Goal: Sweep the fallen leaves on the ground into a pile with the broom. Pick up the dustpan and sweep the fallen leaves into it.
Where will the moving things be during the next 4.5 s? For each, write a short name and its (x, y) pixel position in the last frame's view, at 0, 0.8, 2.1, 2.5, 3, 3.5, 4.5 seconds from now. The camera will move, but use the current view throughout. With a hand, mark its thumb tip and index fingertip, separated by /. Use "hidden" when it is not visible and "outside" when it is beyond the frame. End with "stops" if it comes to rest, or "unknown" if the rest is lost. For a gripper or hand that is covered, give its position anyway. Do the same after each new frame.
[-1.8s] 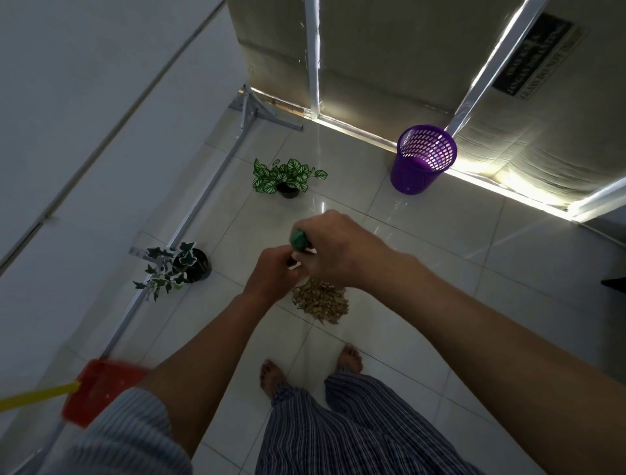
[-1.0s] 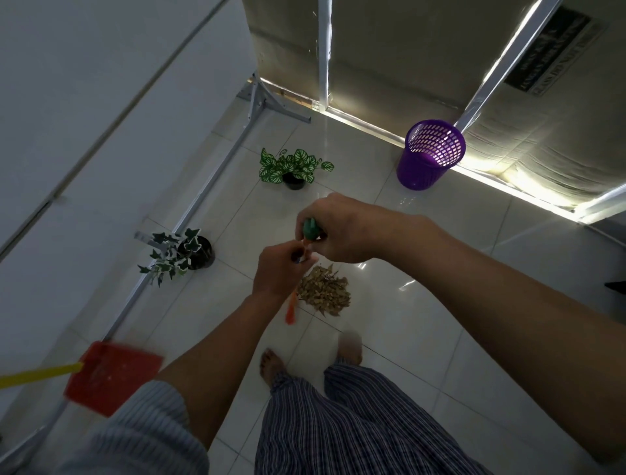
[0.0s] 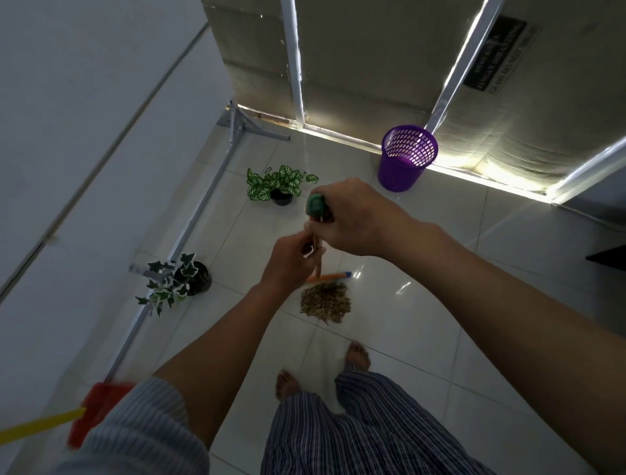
orange broom with green cap: (317, 238) (206, 300) outside outside outside outside (75, 425)
red long-handled dustpan: (100, 406) (100, 406) (100, 406) (100, 406) (80, 437) (67, 447) (201, 406)
left hand: (322, 249)/(317, 248) (228, 307)/(222, 290) outside outside outside outside (92, 450)/(89, 453)
right hand: (306, 224)/(309, 214) (157, 295)/(163, 276) outside outside outside outside (53, 433)/(75, 404)

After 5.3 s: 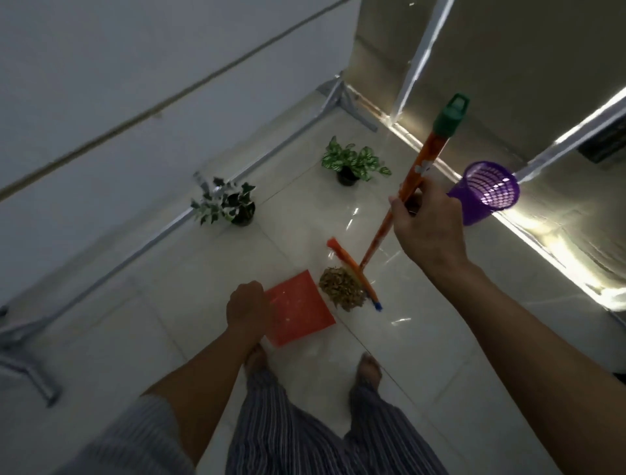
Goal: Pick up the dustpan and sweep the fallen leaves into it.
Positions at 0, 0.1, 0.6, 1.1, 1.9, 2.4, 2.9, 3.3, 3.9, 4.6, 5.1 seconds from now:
orange broom with green cap: (401, 199) (408, 199) (412, 217) (410, 220) (444, 197) (464, 189) (463, 219) (449, 215) (429, 197) (421, 207) (415, 230)
red long-handled dustpan: (294, 309) (296, 313) (302, 327) (307, 328) (347, 290) stops
pile of dry brown leaves: (341, 288) (341, 288) (341, 288) (341, 288) (424, 243) (434, 243) (434, 243) (435, 268) (424, 257) (424, 257) (417, 267)
left hand: (271, 305)/(261, 305) (279, 321)/(266, 317) (270, 346)/(259, 355) (290, 321)/(270, 311) (434, 215)/(436, 219) (450, 204)/(456, 208) (452, 231)/(457, 236) (441, 227)/(442, 223) (420, 205)/(434, 209) (413, 219)/(421, 217) (409, 241)/(419, 245)
right hand: (391, 194)/(401, 181) (399, 197)/(406, 186) (403, 217)/(409, 202) (399, 222)/(406, 208) (448, 190)/(447, 188) (471, 181)/(474, 183) (464, 203)/(470, 200) (458, 198)/(466, 203) (441, 192)/(437, 191) (427, 206)/(424, 205) (423, 228)/(431, 232)

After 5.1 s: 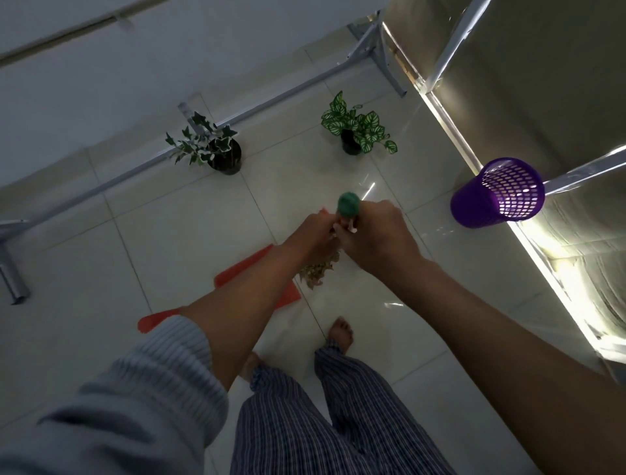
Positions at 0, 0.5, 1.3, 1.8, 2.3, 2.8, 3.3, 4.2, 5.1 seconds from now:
orange broom with green cap: (339, 223) (290, 247) (195, 264) (190, 299) (200, 330) (192, 313) (184, 298) (125, 257) (237, 245)
red long-handled dustpan: (256, 280) (256, 280) (256, 280) (248, 292) (243, 290) (224, 303) (207, 303) (211, 302) (237, 303)
pile of dry brown leaves: (317, 269) (278, 292) (183, 335) (223, 310) (219, 305) (199, 318) (189, 314) (209, 308) (246, 306)
left hand: (342, 234)/(345, 242) (291, 254)/(291, 265) (206, 276)/(211, 270) (163, 332)/(164, 311) (146, 334)/(154, 314) (119, 330)/(127, 319) (100, 331)/(105, 321) (107, 331)/(107, 326) (246, 269)/(235, 231)
right hand: (342, 223)/(346, 230) (282, 240)/(282, 243) (157, 257)/(168, 259) (172, 273)/(187, 281) (191, 302)/(208, 313) (191, 271)/(190, 301) (184, 249)/(186, 284) (145, 204)/(117, 236) (228, 204)/(249, 236)

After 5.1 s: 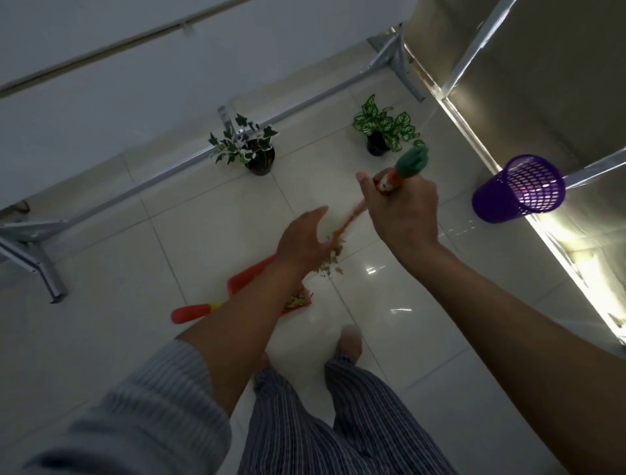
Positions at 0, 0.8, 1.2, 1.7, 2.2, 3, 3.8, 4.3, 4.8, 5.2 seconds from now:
orange broom with green cap: (364, 205) (380, 173) (398, 166) (389, 181) (433, 168) (423, 217) (409, 240) (348, 278) (285, 251) (321, 190)
left hand: (338, 240)/(323, 207) (361, 186)/(364, 191) (379, 181)/(385, 189) (372, 197)/(378, 205) (412, 187)/(417, 192) (417, 229)/(414, 234) (409, 248)/(400, 254) (348, 283)/(340, 289) (296, 253)/(287, 264) (316, 199)/(314, 210)
right hand: (363, 166)/(372, 197) (388, 168)/(388, 168) (405, 149)/(407, 146) (398, 173)/(396, 174) (448, 137)/(460, 150) (436, 205)/(438, 205) (421, 221)/(425, 232) (347, 265)/(347, 280) (269, 237)/(280, 250) (310, 182)/(315, 187)

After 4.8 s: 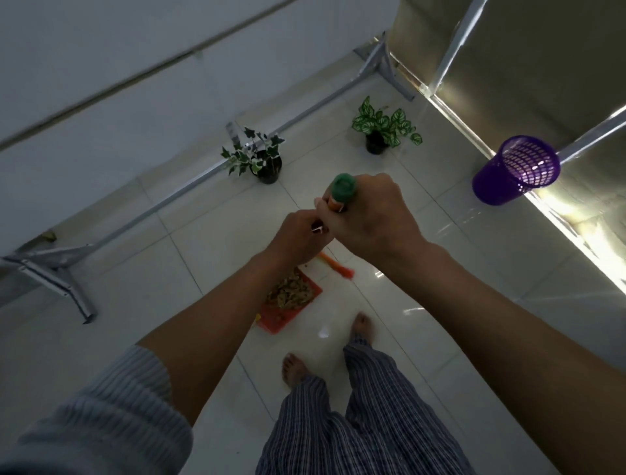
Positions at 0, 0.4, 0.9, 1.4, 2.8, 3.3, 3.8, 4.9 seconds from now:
orange broom with green cap: (327, 215) (347, 167) (356, 152) (347, 161) (293, 224) (298, 262) (276, 264) (270, 278)
red long-handled dustpan: (286, 299) (286, 299) (286, 299) (286, 299) (271, 311) (275, 313) (282, 303) (263, 310)
pile of dry brown leaves: (291, 292) (291, 292) (291, 292) (291, 292) (278, 306) (281, 309) (286, 299) (273, 308)
left hand: (331, 224)/(325, 232) (340, 179)/(340, 188) (353, 168)/(351, 170) (341, 174)/(340, 177) (224, 333)/(209, 326) (220, 343)/(214, 346) (229, 327)/(224, 321) (232, 320)/(234, 320)
right hand: (320, 195)/(328, 208) (341, 155)/(345, 160) (352, 141)/(355, 142) (340, 148)/(343, 151) (291, 212)/(284, 212) (299, 256)/(297, 261) (277, 256)/(279, 261) (263, 275)/(270, 287)

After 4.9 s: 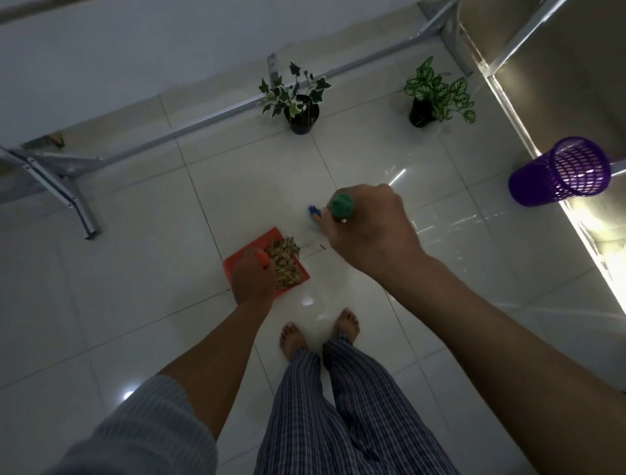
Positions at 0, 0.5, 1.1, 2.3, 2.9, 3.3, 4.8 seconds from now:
orange broom with green cap: (337, 214) (326, 214) (319, 244) (255, 229) (294, 216) (303, 239) (292, 263)
red long-handled dustpan: (271, 263) (266, 270) (265, 277) (234, 299) (232, 298) (237, 292) (237, 311)
pile of dry brown leaves: (284, 262) (277, 270) (277, 282) (233, 306) (231, 303) (237, 299) (237, 317)
left hand: (264, 259)/(266, 259) (260, 270)/(260, 268) (258, 274)/(257, 274) (206, 291)/(205, 292) (213, 287)/(212, 286) (223, 280)/(221, 282) (215, 304)/(212, 302)
right hand: (331, 209)/(336, 224) (320, 191)/(327, 199) (316, 228)/(319, 241) (255, 233)/(239, 235) (289, 208)/(281, 218) (294, 233)/(301, 243) (286, 241)/(283, 251)

